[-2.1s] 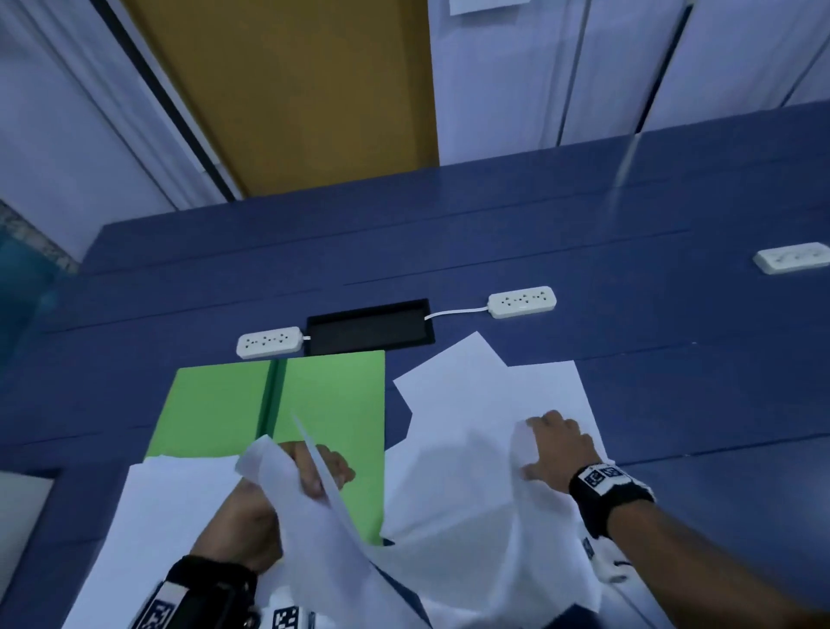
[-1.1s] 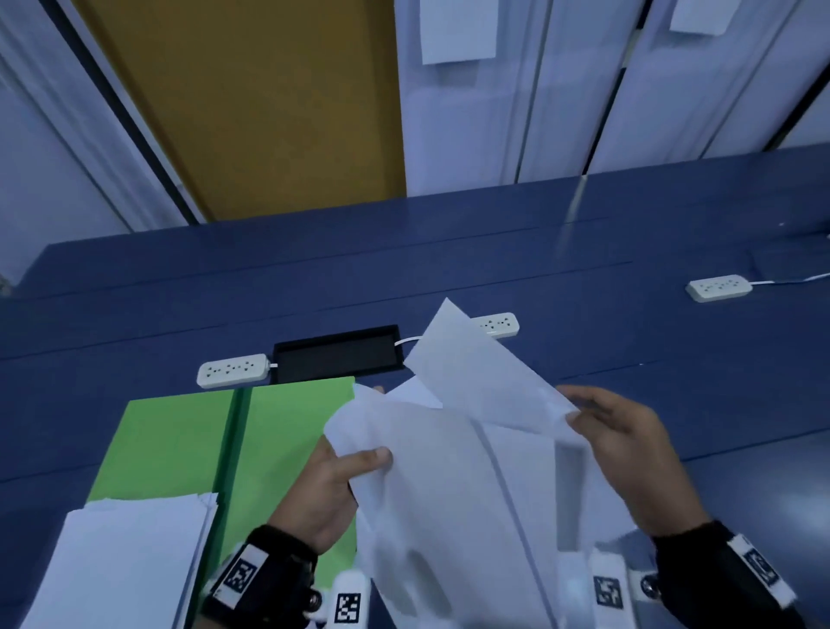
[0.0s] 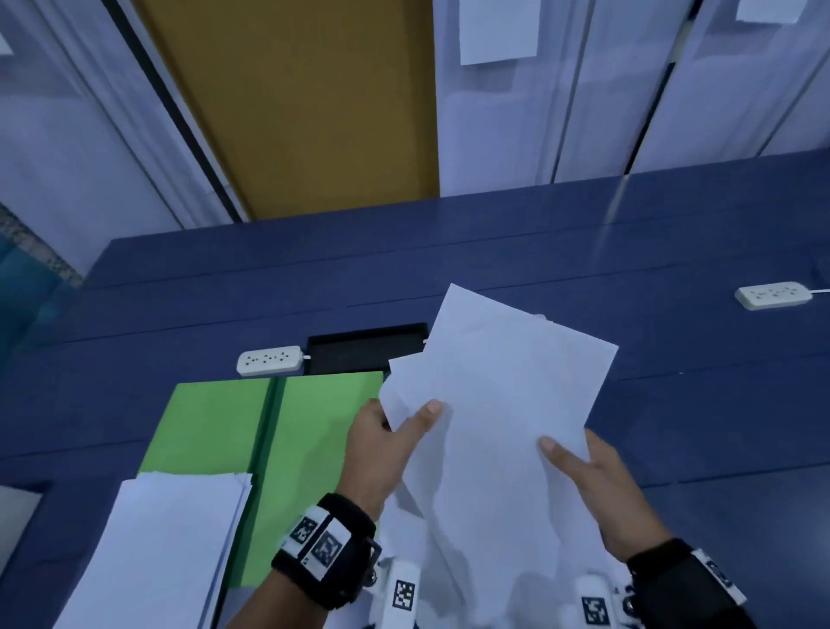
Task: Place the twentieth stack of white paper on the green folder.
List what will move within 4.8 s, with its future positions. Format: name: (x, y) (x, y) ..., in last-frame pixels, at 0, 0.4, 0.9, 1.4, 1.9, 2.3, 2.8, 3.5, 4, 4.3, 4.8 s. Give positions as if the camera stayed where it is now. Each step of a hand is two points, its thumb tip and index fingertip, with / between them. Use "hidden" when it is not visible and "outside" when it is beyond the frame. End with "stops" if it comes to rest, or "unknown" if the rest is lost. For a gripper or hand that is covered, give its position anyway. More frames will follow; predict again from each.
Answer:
thin sheaf of white paper: (499, 447) (508, 463) (507, 500) (502, 467) (508, 433) (502, 414) (489, 429) (229, 520) (140, 596) hidden hidden
left hand: (432, 403)/(427, 403) (464, 436)/(458, 412) (467, 444)/(469, 423) (463, 442)/(463, 430) (462, 421)/(464, 406) (465, 451)/(463, 432) (448, 467)/(448, 457) (164, 567)/(164, 534) outside/(79, 601) (106, 624)/(73, 591) (218, 525)/(202, 495)
right hand: (544, 439)/(534, 417) (546, 452)/(533, 432) (541, 427)/(539, 433) (536, 427)/(527, 429) (549, 416)/(543, 413) (539, 440)/(535, 427) (528, 467)/(519, 456) (292, 514)/(270, 515) (168, 628)/(190, 592) (181, 603)/(201, 566) (243, 524)/(255, 506)

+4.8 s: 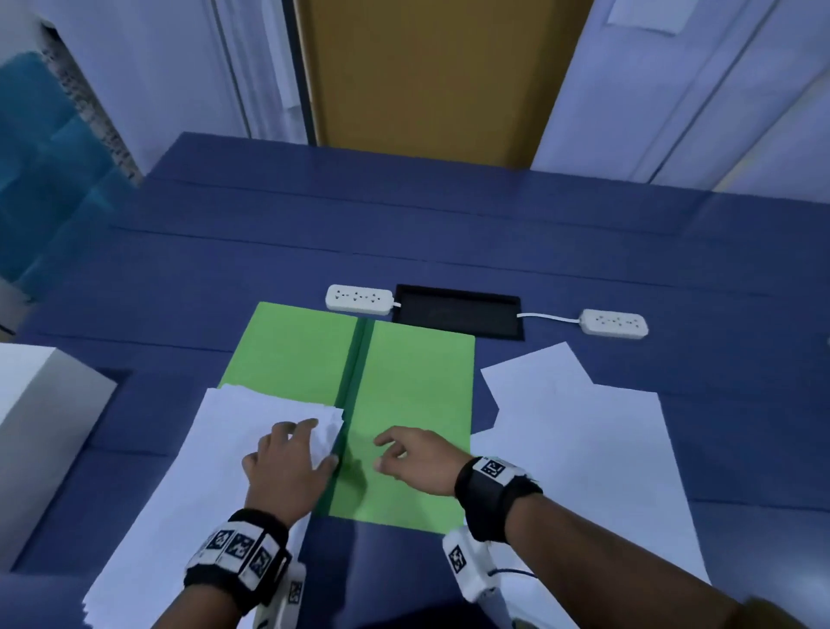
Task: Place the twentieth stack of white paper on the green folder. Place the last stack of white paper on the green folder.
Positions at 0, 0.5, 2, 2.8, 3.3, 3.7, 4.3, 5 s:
bunch of loose white sheets: (590, 467) (590, 467) (595, 502) (658, 526) (686, 515) (642, 506) (652, 516) (620, 516)
left hand: (334, 454)/(313, 420) (525, 463)/(510, 422) (562, 487)/(536, 425) (691, 524)/(660, 466) (744, 442)/(686, 393) (571, 418)/(550, 430) (596, 448)/(581, 455) (582, 478)/(540, 448)
right hand: (375, 460)/(375, 444) (605, 437)/(595, 427) (649, 488)/(648, 478) (694, 480)/(670, 468) (728, 505)/(705, 489) (726, 496)/(710, 492) (717, 507)/(744, 534) (669, 514)/(661, 504)

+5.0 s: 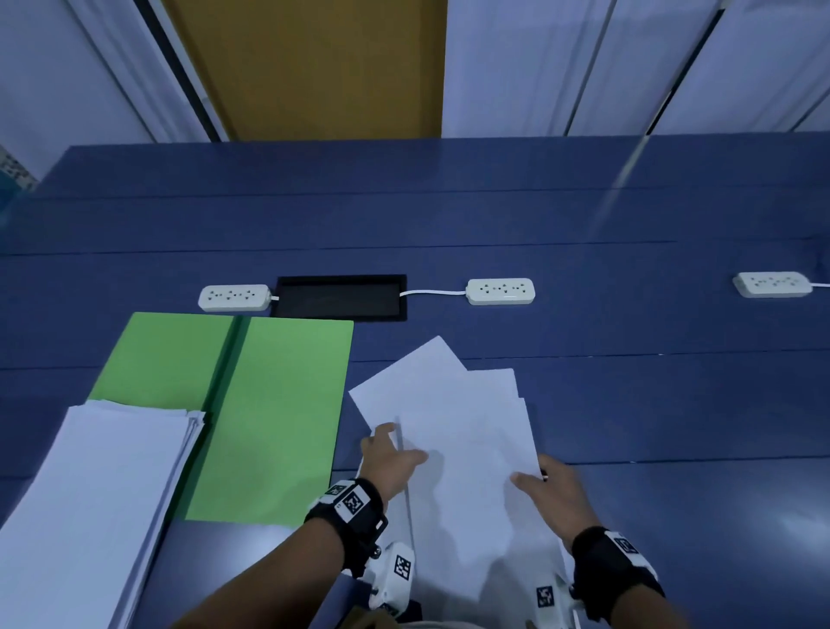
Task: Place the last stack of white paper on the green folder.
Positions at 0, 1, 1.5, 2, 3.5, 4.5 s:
bunch of loose white sheets: (467, 486) (486, 485) hidden hidden (473, 462) (461, 430)
left hand: (427, 453)/(399, 427) (410, 455)/(397, 436) unknown
right hand: (515, 478)/(508, 469) (549, 442)/(544, 436) unknown

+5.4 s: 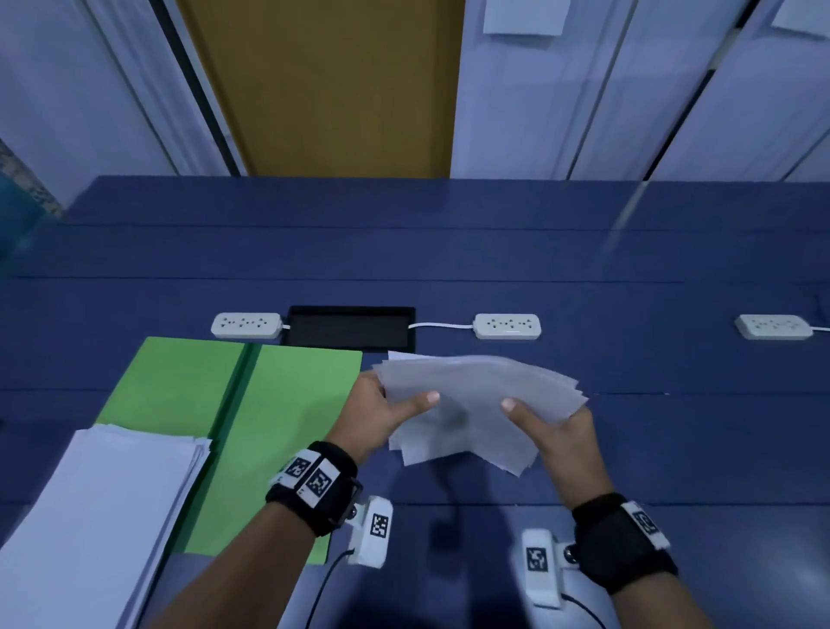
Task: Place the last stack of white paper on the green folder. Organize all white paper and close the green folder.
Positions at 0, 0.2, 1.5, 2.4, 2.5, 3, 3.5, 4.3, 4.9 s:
bunch of loose white sheets: (473, 409) (483, 393) (455, 421) (69, 532) (54, 539) hidden hidden hidden hidden
thick stack of white paper: (101, 525) (101, 525) (101, 525) (101, 525) (101, 525) (6, 559) (14, 560) stops
left hand: (433, 396)/(430, 372) (442, 377)/(438, 351) (390, 431)/(400, 406) outside outside (49, 542)/(15, 526) (45, 553)/(24, 544) (40, 566)/(18, 560) (13, 567)/(34, 531)
right hand: (511, 405)/(514, 383) (526, 385)/(526, 368) (479, 462)/(475, 442) (122, 534)/(103, 523) (104, 540)/(94, 528) (114, 567)/(134, 556) (114, 584)/(132, 577) (106, 594)/(143, 582) (99, 598)/(131, 581)

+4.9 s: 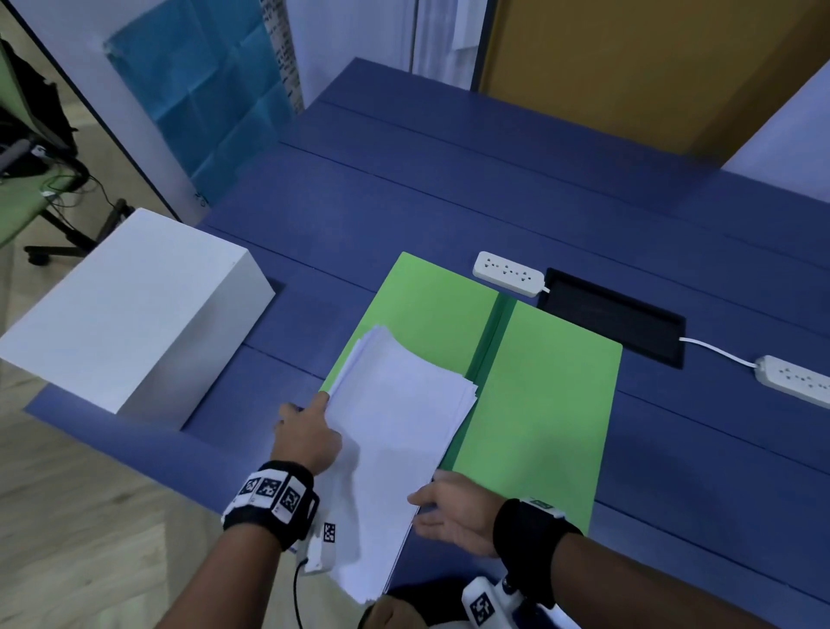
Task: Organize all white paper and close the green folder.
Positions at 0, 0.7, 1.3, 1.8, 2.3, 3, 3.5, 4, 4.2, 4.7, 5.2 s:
thick stack of white paper: (383, 454) (381, 453) (417, 459) (807, 570) outside outside outside outside outside outside outside
left hand: (320, 434)/(324, 404) (328, 441)/(340, 410) (361, 426)/(376, 386) (495, 482)/(540, 382) (803, 438)/(815, 407) outside outside outside outside outside outside
right hand: (405, 501)/(411, 489) (411, 500)/(418, 487) (423, 487)/(425, 486) (559, 526)/(547, 483) outside outside outside outside outside outside outside

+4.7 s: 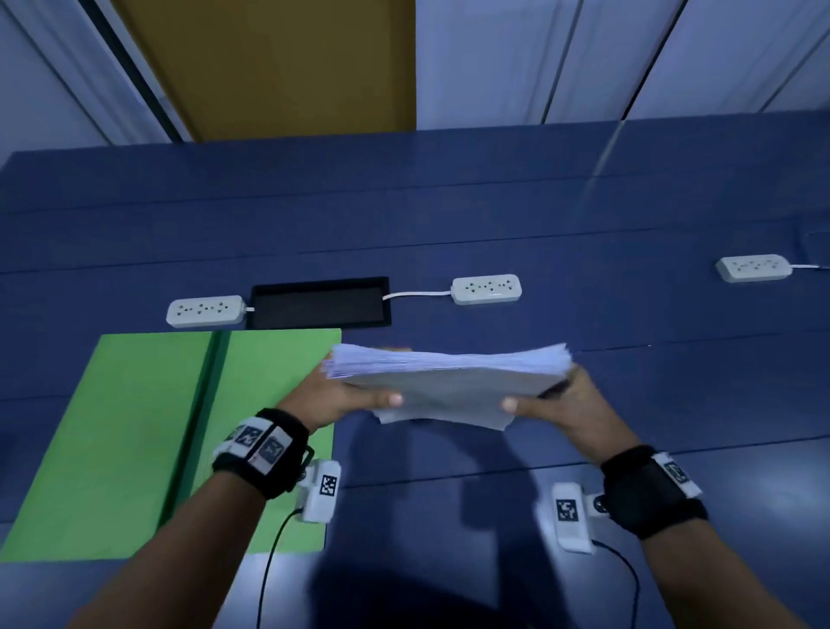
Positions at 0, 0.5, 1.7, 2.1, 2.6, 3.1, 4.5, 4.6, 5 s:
thick stack of white paper: (449, 385) (492, 281) (471, 332) (471, 375) (462, 355) (416, 421) (452, 388) (457, 368) (461, 385)
left hand: (406, 398)/(413, 359) (431, 293)/(407, 321) (424, 331)/(422, 312) (427, 406)/(416, 388) (405, 364)/(381, 377) (385, 370)/(349, 346) (424, 391)/(409, 362) (420, 357)/(415, 352) (420, 403)/(408, 365)
right hand: (505, 404)/(500, 370) (507, 314)/(521, 302) (513, 333)/(523, 300) (489, 403)/(495, 369) (526, 376)/(564, 350) (444, 395)/(473, 401) (489, 394)/(493, 360) (492, 369)/(501, 339) (499, 399)/(504, 357)

